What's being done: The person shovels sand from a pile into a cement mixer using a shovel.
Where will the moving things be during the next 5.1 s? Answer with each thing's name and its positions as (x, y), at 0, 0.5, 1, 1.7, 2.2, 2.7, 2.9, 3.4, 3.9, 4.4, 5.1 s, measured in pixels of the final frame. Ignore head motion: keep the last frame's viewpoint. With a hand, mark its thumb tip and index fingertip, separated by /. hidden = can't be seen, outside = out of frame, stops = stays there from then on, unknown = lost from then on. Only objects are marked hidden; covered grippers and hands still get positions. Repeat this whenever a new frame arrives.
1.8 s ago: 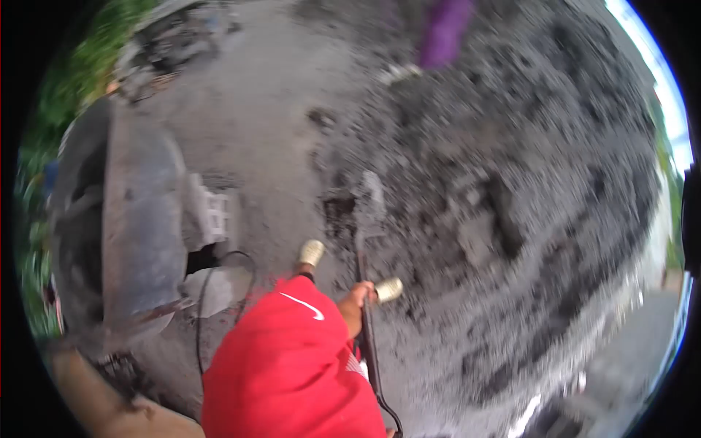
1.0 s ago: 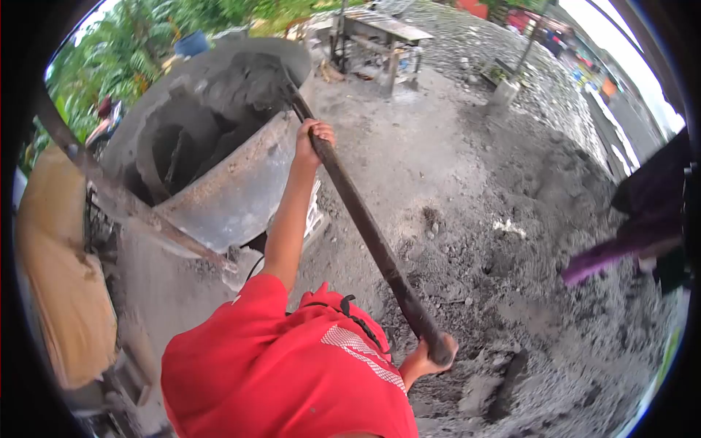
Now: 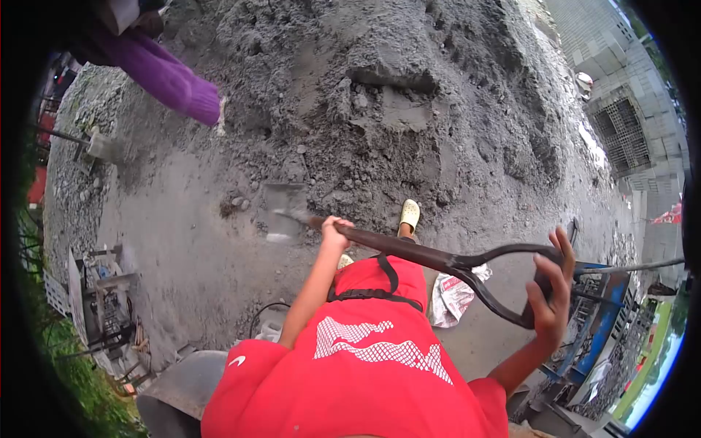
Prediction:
metal shovel with D-handle: (367, 238) (458, 117) (404, 95) (367, 70) (368, 88) (362, 106) (365, 117) (390, 147) (410, 228) (428, 234) (411, 199)
left hand: (336, 217)/(334, 222) (444, 103)/(445, 108) (358, 132)/(362, 120) (330, 125)/(325, 118) (336, 136)/(333, 129) (327, 145)/(322, 139) (301, 217)/(299, 211) (299, 299)/(297, 295) (357, 298)/(356, 292) (410, 279)/(412, 273) (397, 237)/(400, 229)
right hand: (531, 286)/(539, 254) (608, 335)/(611, 303) (442, 139)/(444, 134) (353, 139)/(348, 124) (358, 156)/(351, 144) (347, 159)/(350, 156) (348, 163)/(350, 158) (384, 222)/(386, 217) (405, 301)/(403, 296) (416, 302)/(418, 299) (399, 273)/(404, 265)

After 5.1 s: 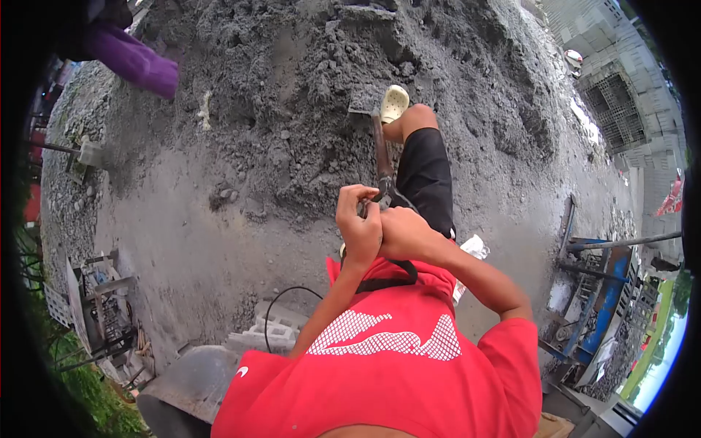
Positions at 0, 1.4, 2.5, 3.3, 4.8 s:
metal shovel with D-handle: (382, 159) (425, 176) (438, 158) (321, 212) (339, 229)
left hand: (369, 200)/(371, 191) (438, 218)/(424, 210) (435, 150)/(436, 158) (328, 200)/(331, 203) (344, 209)/(342, 215)
right hand: (375, 241)/(382, 233) (452, 250)/(449, 245) (511, 235)/(513, 237) (465, 198)/(465, 198) (475, 305)/(463, 280)

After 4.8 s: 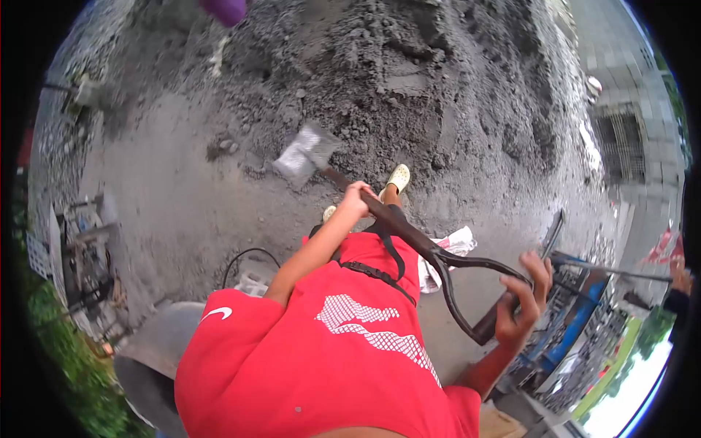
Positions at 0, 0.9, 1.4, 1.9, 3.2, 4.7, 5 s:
metal shovel with D-handle: (372, 204) (348, 107) (340, 68) (332, 102) (408, 120) (416, 184) (317, 190)
left hand: (365, 181)/(362, 187) (319, 122)/(315, 110) (295, 95)/(295, 90) (291, 134)/(288, 127) (392, 138)/(410, 147) (420, 181)/(421, 185) (335, 179)/(337, 185)
right hand: (506, 298)/(504, 275) (354, 145)/(351, 149) (329, 117)/(322, 101) (308, 149)/(313, 148) (460, 199)/(460, 190) (514, 216)/(514, 217) (448, 178)/(448, 179)

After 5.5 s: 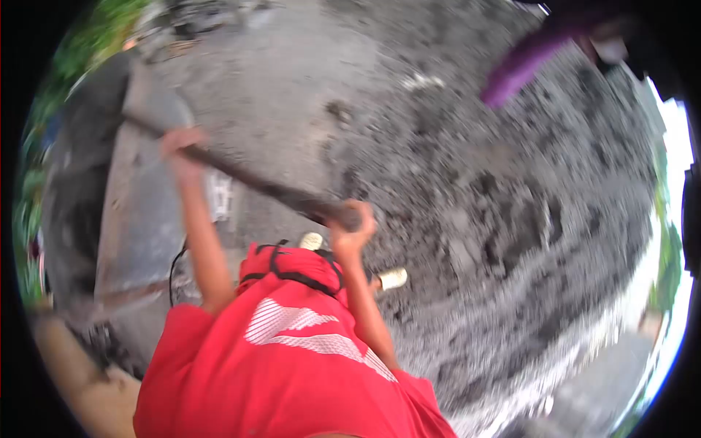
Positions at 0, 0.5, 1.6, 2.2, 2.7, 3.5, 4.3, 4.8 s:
metal shovel with D-handle: (225, 165) (230, 159) (471, 280) (457, 230) (473, 217) (447, 239) (448, 235) (440, 253)
left hand: (173, 135)/(174, 148) (198, 132)/(194, 139) (441, 248)/(429, 258) (420, 209)/(427, 206) (451, 206)/(456, 199) (380, 196)/(383, 198) (409, 214)/(410, 214) (388, 208)/(390, 206)
right hand: (335, 218)/(345, 211) (343, 217)/(350, 210) (441, 333)/(442, 327) (420, 251)/(425, 247) (445, 235)/(447, 231) (400, 237)/(406, 238) (395, 247)/(406, 240) (386, 234)/(395, 237)

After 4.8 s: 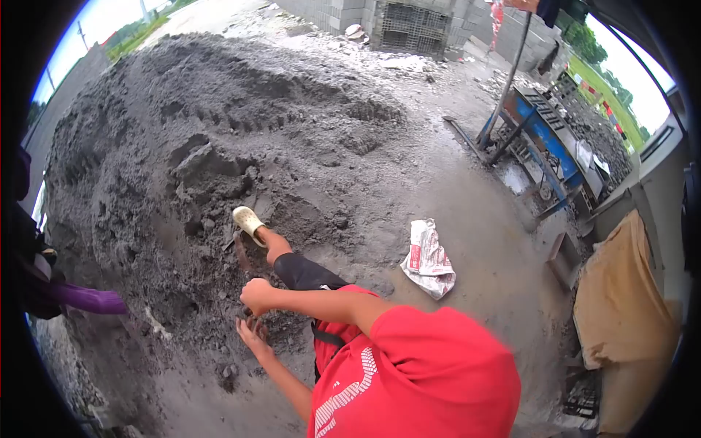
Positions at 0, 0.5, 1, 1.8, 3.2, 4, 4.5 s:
metal shovel with D-handle: (243, 263) (252, 260) (281, 268) (320, 269) (330, 266) outside outside
left hand: (242, 323)/(243, 318) (310, 385)/(315, 384) (300, 353)/(302, 360) (324, 264)/(335, 261) (341, 259)/(344, 261) outside outside
right hand: (258, 313)/(257, 305) (264, 311)/(259, 305) (300, 311)/(297, 307) (390, 264)/(388, 263) (410, 222)/(411, 222) (223, 379)/(226, 377) outside

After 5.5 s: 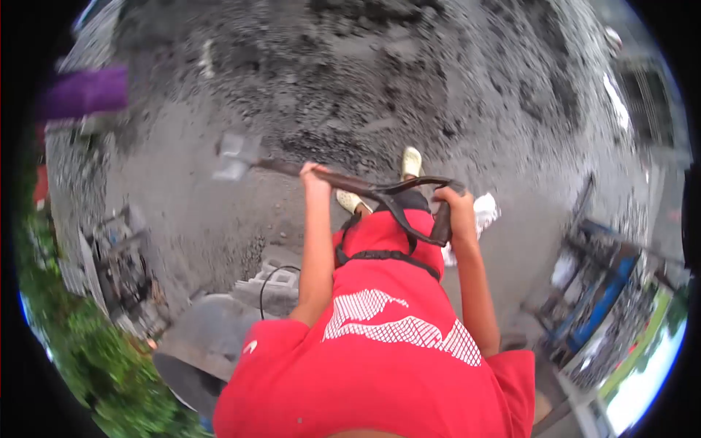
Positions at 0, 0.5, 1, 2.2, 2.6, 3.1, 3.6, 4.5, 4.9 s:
metal shovel with D-handle: (329, 178) (453, 155) (400, 129) (376, 96) stops
left hand: (313, 163)/(312, 168) (455, 133)/(452, 138) (331, 151)/(332, 131) (340, 109)/(334, 99) (293, 125)/(300, 118) (240, 185)/(247, 169) (181, 210)/(197, 184) (188, 249)/(204, 218) (192, 257)/(211, 222)
right hand: (440, 192)/(443, 191) (537, 266)/(539, 256) (429, 181)/(420, 177) (353, 123)/(329, 119) (329, 160)/(323, 158) (255, 163)/(253, 151) (250, 183)/(258, 170) (212, 205)/(201, 190) (211, 222)/(208, 210)

